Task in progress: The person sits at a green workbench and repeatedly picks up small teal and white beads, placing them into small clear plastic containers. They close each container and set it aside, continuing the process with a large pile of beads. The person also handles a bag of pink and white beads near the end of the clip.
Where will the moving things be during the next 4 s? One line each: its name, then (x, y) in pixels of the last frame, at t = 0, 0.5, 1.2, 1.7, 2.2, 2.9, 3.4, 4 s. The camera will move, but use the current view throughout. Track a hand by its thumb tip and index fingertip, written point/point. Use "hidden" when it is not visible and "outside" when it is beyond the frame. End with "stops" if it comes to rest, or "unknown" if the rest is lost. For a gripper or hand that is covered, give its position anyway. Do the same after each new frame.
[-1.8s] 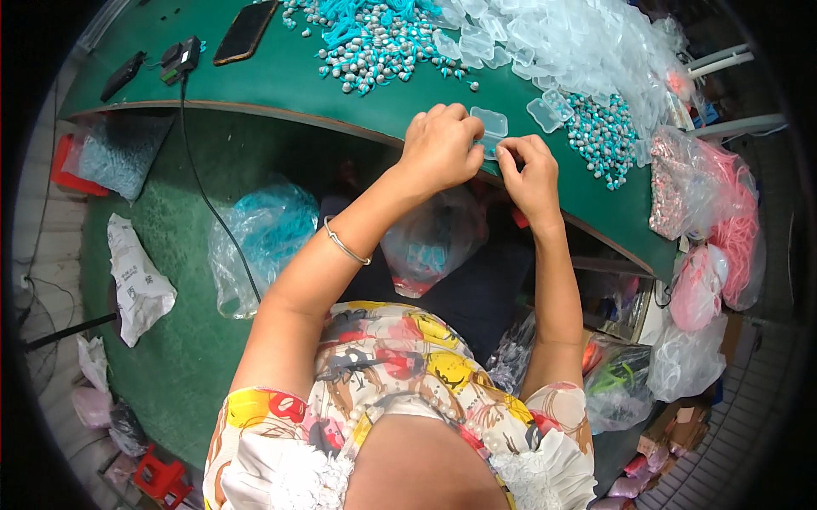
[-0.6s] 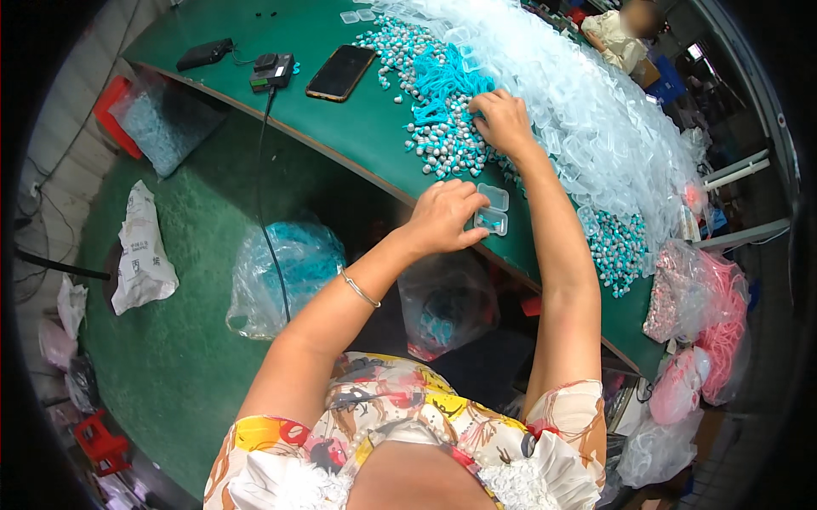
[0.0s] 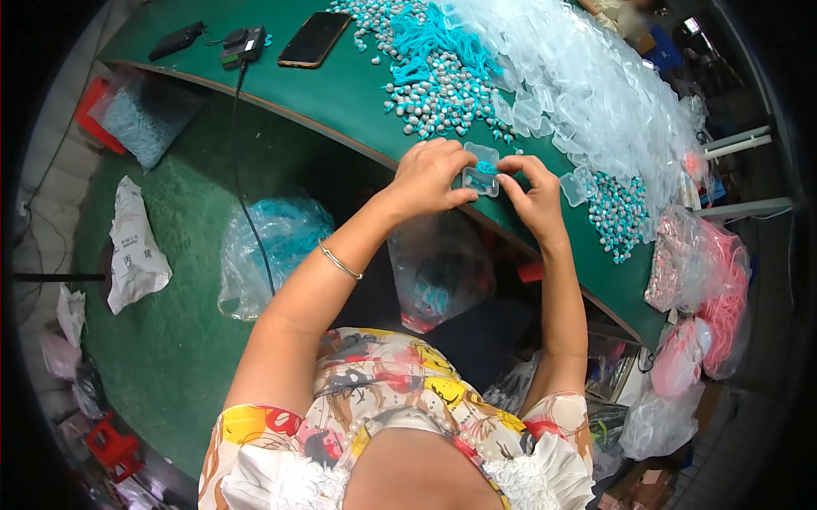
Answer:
clear plastic hinged case: (480, 171) (480, 172) (484, 180) (500, 209) hidden hidden hidden hidden
clear plastic hinged case: hidden hidden hidden hidden (543, 138) (519, 213) stops
left hand: (469, 196)/(471, 166) (470, 196)/(472, 165) (475, 188)/(480, 161) (492, 214)/(481, 207) (493, 167)/(493, 156) (485, 153)/(487, 149) (496, 161)/(500, 154) (509, 220)/(510, 214)
right hand: (500, 177)/(502, 165) (498, 174)/(496, 165) (498, 191)/(497, 173) (508, 161)/(507, 151) (539, 148)/(542, 138) (579, 206)/(583, 201) (582, 209)/(584, 204) (527, 231)/(527, 226)

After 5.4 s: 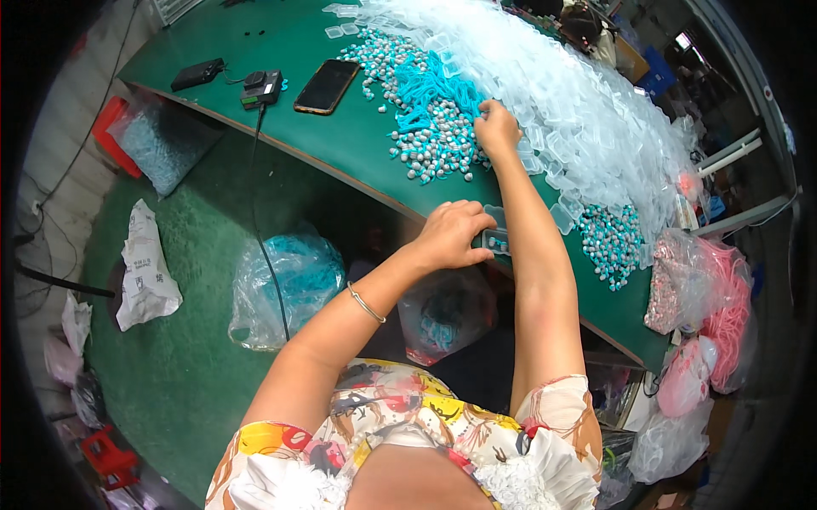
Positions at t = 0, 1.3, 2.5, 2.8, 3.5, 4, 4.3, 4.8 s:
clear plastic hinged case: (495, 231) (498, 229) (500, 236) (501, 241) (492, 247) hidden hidden hidden
clear plastic hinged case: hidden hidden hidden hidden hidden (542, 172) (528, 228) (519, 235)
teal cord: (477, 108) (497, 237) (498, 239) (501, 244) hidden hidden hidden hidden
left hand: (487, 255)/(490, 229) (486, 255)/(487, 227) (488, 252)/(495, 217) (490, 251)/(495, 225) (486, 251)/(480, 240) (492, 262)/(493, 253) (509, 192)/(513, 188) (491, 195)/(482, 193)
right hand: (478, 117)/(481, 107) (518, 214)/(513, 204) (520, 254)/(515, 240) (514, 250)/(522, 226) (498, 252)/(498, 242) (534, 176)/(535, 168) (527, 250)/(528, 244) (571, 231)/(575, 223)

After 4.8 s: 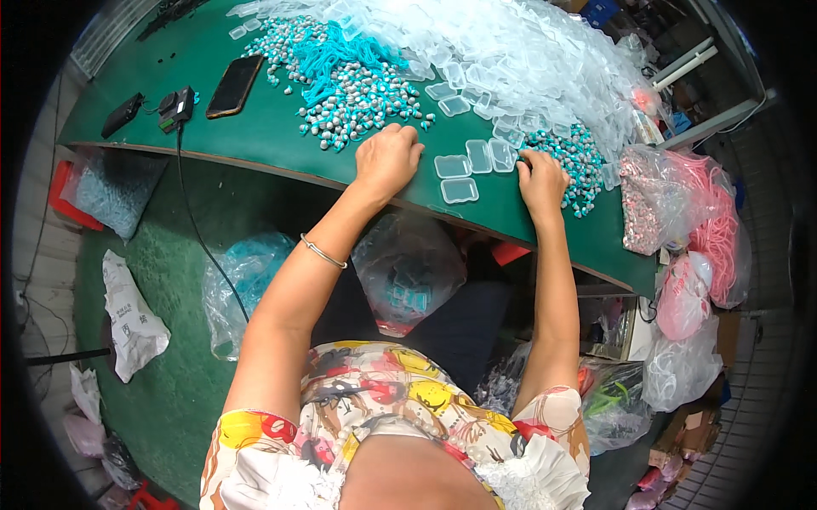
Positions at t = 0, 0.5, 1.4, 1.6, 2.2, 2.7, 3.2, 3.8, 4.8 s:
clear plastic hinged case: (456, 178) (456, 178) (443, 165) (444, 171) (443, 171) (442, 172) (436, 170) (442, 172) (436, 188)
teal cord: hidden hidden hidden hidden (338, 81) (444, 155) (436, 178) (443, 179) hidden
left hand: (419, 145)/(410, 146) (433, 166)/(432, 157) (440, 192)/(435, 166) (436, 197)/(432, 168) (437, 194)/(429, 169) (436, 197)/(431, 169) (432, 196)/(427, 168) (434, 196)/(430, 156) (427, 188)/(424, 180)
right hand: (520, 165)/(523, 156) (514, 182)/(515, 175) (459, 182)/(454, 176) (431, 128)/(428, 121) (346, 95)/(345, 91) (455, 162)/(457, 148) (450, 182)/(448, 174) (454, 158)/(451, 145) (439, 195)/(441, 181)

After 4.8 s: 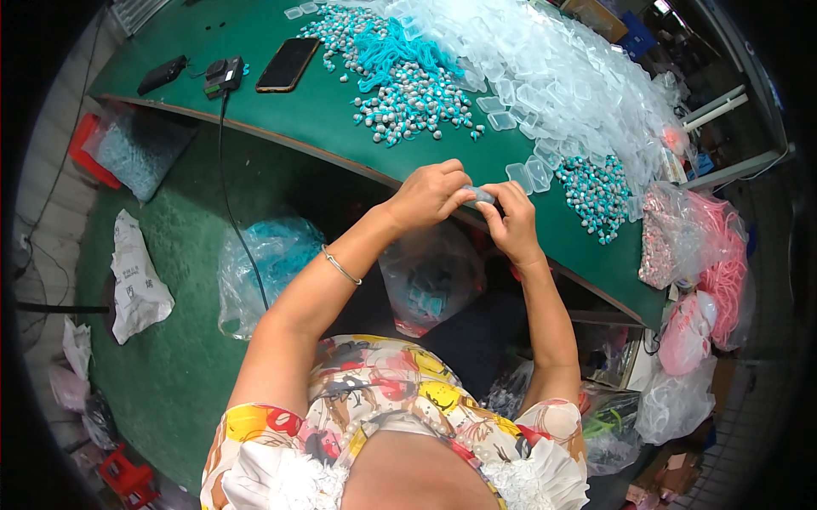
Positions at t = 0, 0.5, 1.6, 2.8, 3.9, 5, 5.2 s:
clear plastic hinged case: (477, 196) (485, 269) hidden hidden hidden hidden hidden
clear plastic hinged case: (529, 176) (530, 177) (494, 188) (494, 182) (467, 175) stops
teal cord: hidden hidden hidden hidden (430, 62) (465, 178) (466, 180)
left hand: (470, 195)/(467, 187) (478, 274)/(478, 258) (440, 137)/(440, 135) (478, 190)/(479, 185) (460, 198)/(458, 166) stops
right hand: (479, 204)/(484, 191) (516, 197)/(523, 191) (562, 181)/(568, 174) (498, 204)/(494, 198) (430, 69)/(438, 64) (477, 161)/(476, 148) (478, 164)/(480, 148)

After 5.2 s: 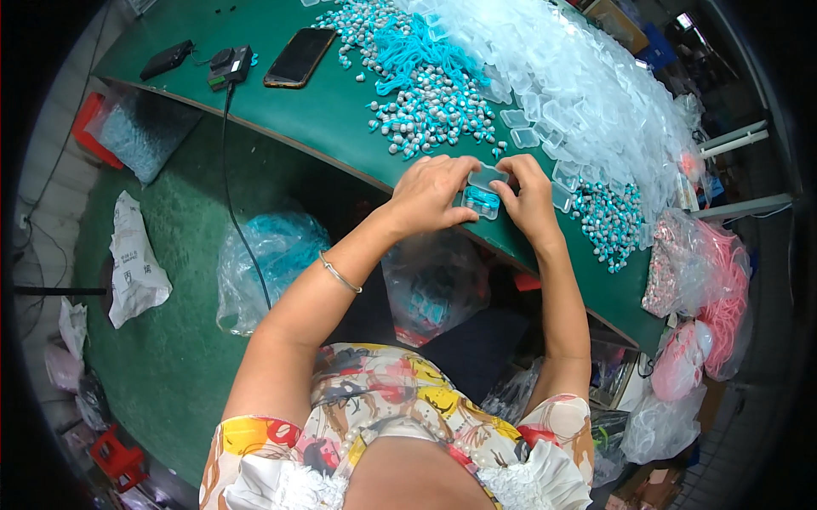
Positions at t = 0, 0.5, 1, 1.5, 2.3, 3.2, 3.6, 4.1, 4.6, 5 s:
clear plastic hinged case: (483, 193) (486, 206) (488, 281) hidden hidden hidden hidden hidden hidden hidden
clear plastic hinged case: (520, 127) (520, 127) (520, 127) (522, 127) (504, 193) (504, 193) (507, 193) stops
left hand: (475, 217)/(477, 180) (477, 211)/(471, 198) (483, 290)/(479, 273) (431, 169)/(432, 161) (469, 164)/(470, 159) (480, 180)/(485, 172) (497, 201)/(501, 194) (498, 211)/(508, 193) (493, 210)/(505, 187) (492, 210)/(500, 189)
right hand: (495, 182)/(499, 166) (485, 215)/(488, 199) (528, 175)/(530, 168) (520, 142)/(526, 135) (578, 208)/(580, 204) (570, 204)/(575, 193) (538, 207)/(536, 198) (517, 209)/(517, 193) (539, 209)/(537, 200) (514, 203)/(515, 195)

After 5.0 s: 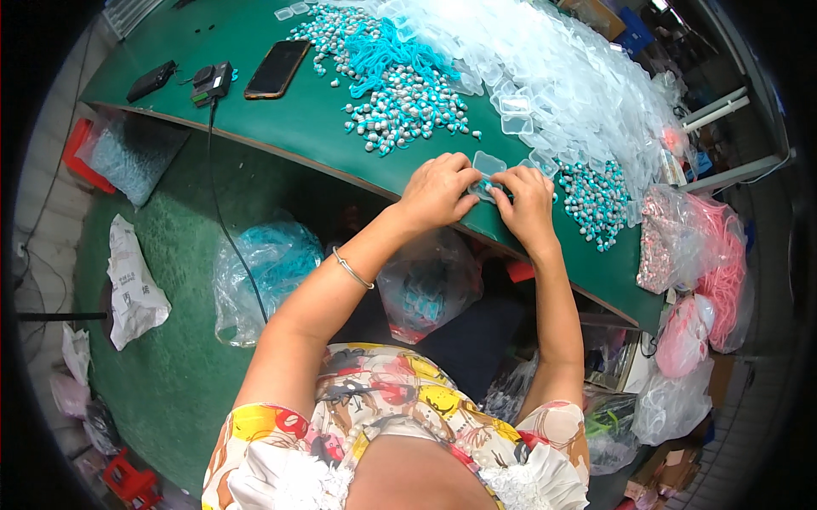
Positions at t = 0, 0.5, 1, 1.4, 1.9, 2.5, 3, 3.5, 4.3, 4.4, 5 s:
clear plastic hinged case: (486, 176) (489, 178) (487, 181) (485, 183) (489, 180) (484, 179) (484, 179) (489, 193) (485, 248) (476, 280) (436, 299)
clear plastic hinged case: (539, 164) (539, 164) (539, 164) (539, 164) (539, 164) (539, 164) (539, 164) (539, 164) (528, 169) (529, 167) (478, 201)
teal cord: hidden hidden hidden (429, 69) (465, 108) (487, 184) (487, 190) (489, 193) hidden hidden hidden
left hand: (472, 198)/(479, 177) (475, 201)/(476, 182) (475, 203)/(476, 184) (474, 204)/(474, 187) (474, 203)/(475, 185) (473, 199)/(473, 176) (470, 200)/(471, 178) (477, 197)/(485, 174) (478, 260)/(475, 240) (467, 289)/(465, 271) (430, 308)/(432, 300)
right hand: (494, 190)/(495, 182) (495, 191)/(496, 187) (494, 188)/(491, 184) (427, 74)/(437, 73) (471, 110)/(470, 109) (499, 192)/(501, 186) (501, 172)/(502, 159) (489, 208)/(497, 183) (532, 170)/(536, 163) (532, 168)/(537, 161) (509, 195)/(512, 185)

